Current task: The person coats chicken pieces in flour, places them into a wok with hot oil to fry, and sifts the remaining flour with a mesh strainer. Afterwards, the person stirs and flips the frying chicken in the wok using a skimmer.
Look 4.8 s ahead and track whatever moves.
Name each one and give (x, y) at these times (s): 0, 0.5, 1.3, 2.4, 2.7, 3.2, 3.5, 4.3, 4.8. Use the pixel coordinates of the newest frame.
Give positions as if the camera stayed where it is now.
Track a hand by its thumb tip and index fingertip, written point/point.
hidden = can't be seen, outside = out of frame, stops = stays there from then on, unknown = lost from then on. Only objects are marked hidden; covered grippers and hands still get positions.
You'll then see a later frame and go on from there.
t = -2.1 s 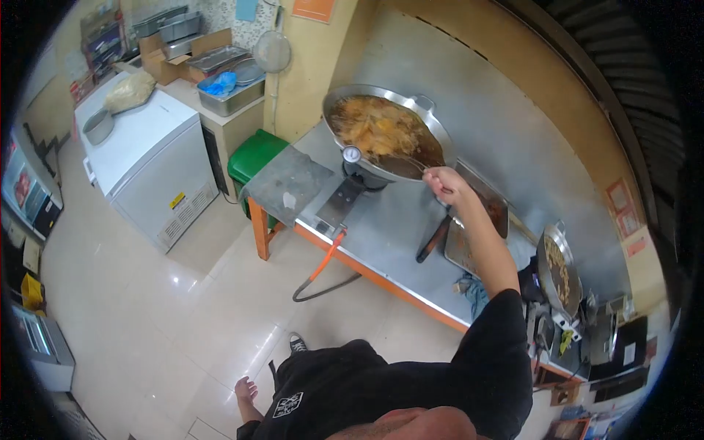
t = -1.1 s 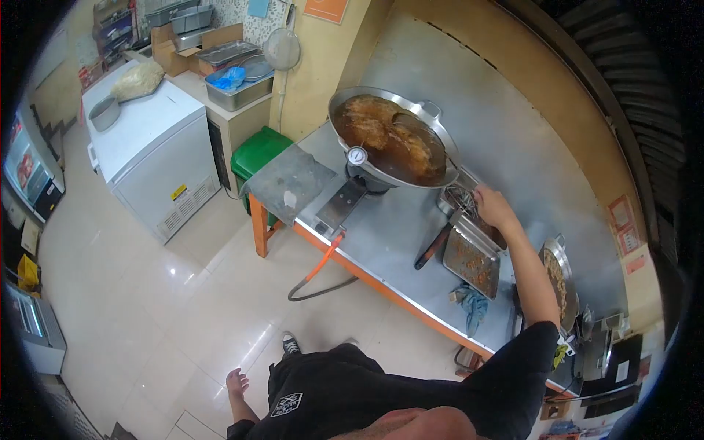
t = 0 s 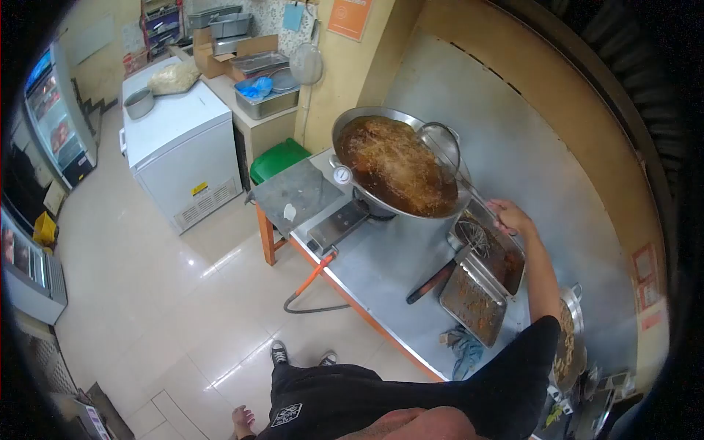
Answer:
metal mesh skimmer: (444, 157) (432, 185) (398, 182) (417, 149) (426, 152) (452, 154) (438, 188) (385, 182) (369, 170)
left hand: (242, 404)/(243, 404) (248, 415)/(252, 415) (227, 383)/(229, 382) (208, 371)/(212, 371) (214, 370)/(217, 370) (222, 368)/(225, 367) (228, 406)/(232, 407) (196, 345)/(200, 345) (192, 327)/(196, 329)
right hand: (491, 205)/(485, 206) (492, 207)/(484, 208) (437, 202)/(431, 203) (455, 200)/(457, 196) (478, 222)/(477, 214) (493, 220)/(492, 214) (488, 221)/(482, 224) (432, 208)/(425, 211) (407, 204)/(407, 207)

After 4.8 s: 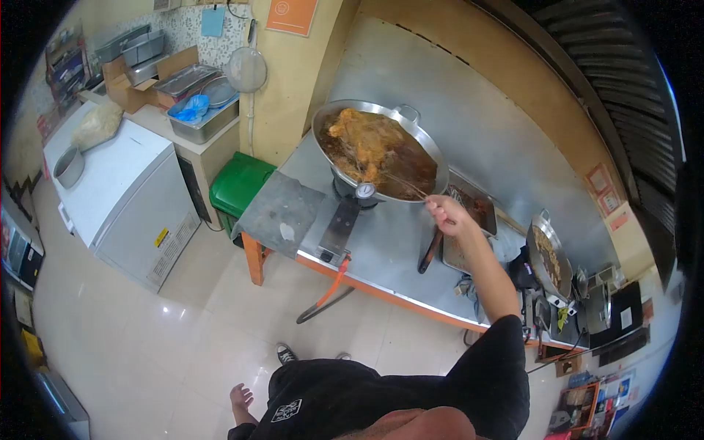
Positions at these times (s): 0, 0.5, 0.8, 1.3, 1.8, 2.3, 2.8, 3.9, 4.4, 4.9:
metal mesh skimmer: (387, 176) (415, 160) (417, 150) (421, 149) (426, 124) (430, 154) (419, 164) (415, 165) (412, 144) (400, 142)
left hand: (240, 386)/(243, 385) (244, 389)/(247, 387) (235, 374)/(239, 373) (243, 383)/(245, 382) (257, 383)/(258, 381) (317, 426)/(317, 424) (320, 418)/(319, 416) (269, 386)/(271, 383) (250, 384)/(252, 383) (245, 379)/(248, 378)
right hand: (431, 199)/(434, 202) (468, 195)/(468, 200) (472, 192)/(473, 195) (494, 208)/(494, 204) (481, 174)/(478, 167) (479, 178)/(474, 180) (467, 177)/(461, 181) (458, 196)/(450, 196) (459, 181)/(457, 182) (455, 181)/(453, 176)

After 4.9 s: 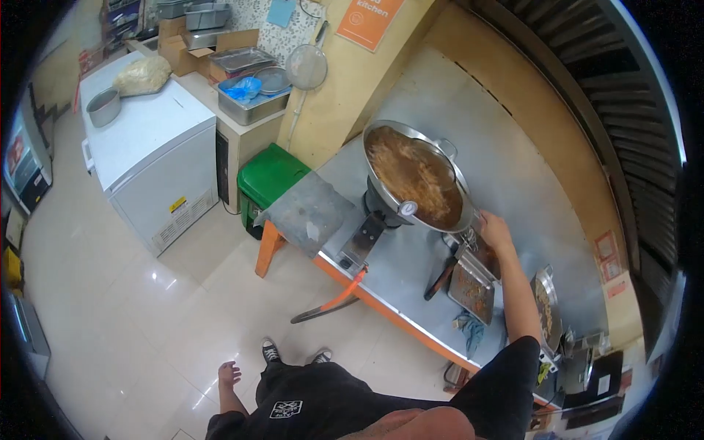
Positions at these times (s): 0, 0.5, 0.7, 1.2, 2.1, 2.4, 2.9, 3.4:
metal mesh skimmer: (443, 173) (460, 177) (466, 190) (461, 201) (484, 203) (479, 186) (479, 153) (487, 170)
left hand: (232, 364)/(235, 363) (234, 395)/(236, 394) (241, 377)/(242, 376) (264, 411)/(265, 409) (267, 428)/(266, 425) (256, 404)/(258, 403) (245, 364)/(246, 363) (304, 317)/(304, 319)
right hand: (484, 219)/(483, 214) (521, 246)/(518, 237) (521, 259)/(518, 250) (498, 257)/(494, 248) (518, 259)/(513, 253) (512, 251)/(510, 240) (509, 228)/(507, 218) (495, 223)/(487, 217)

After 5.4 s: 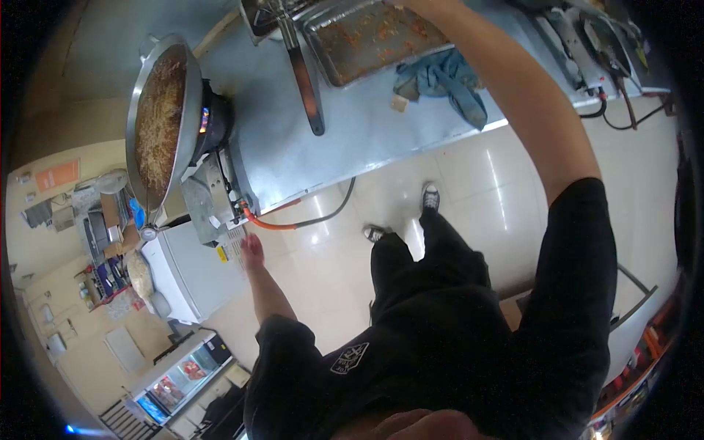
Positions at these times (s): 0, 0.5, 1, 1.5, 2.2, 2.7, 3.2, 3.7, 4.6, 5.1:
left hand: (241, 236)/(247, 235) (325, 273)/(329, 269) (360, 256)/(364, 252) (440, 226)/(439, 224) (445, 241)/(445, 236) (445, 244)/(444, 239) (453, 268)/(453, 263) (454, 259)/(453, 254) (481, 273)/(478, 267) (497, 263)/(495, 258)

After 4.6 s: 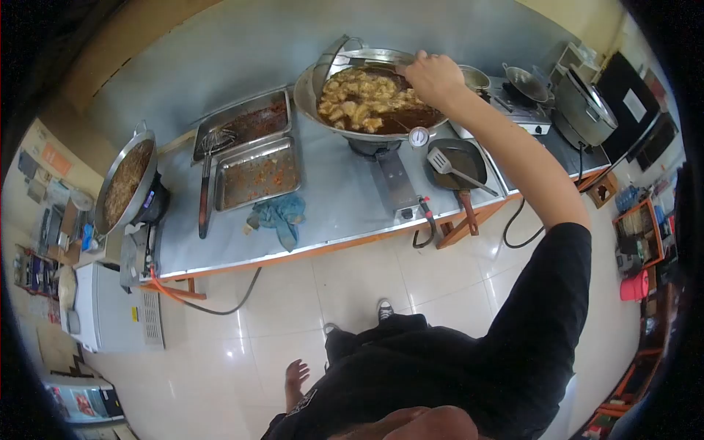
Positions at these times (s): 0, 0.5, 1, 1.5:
metal mesh skimmer: (336, 64) (336, 107) (352, 124) hidden
left hand: (297, 364)/(300, 361) (319, 361)/(321, 359) (318, 363)/(322, 361) (274, 360)/(279, 358)
right hand: (420, 79)/(412, 72) (428, 102)/(425, 94) (413, 112)/(408, 102) (365, 97)/(369, 93)

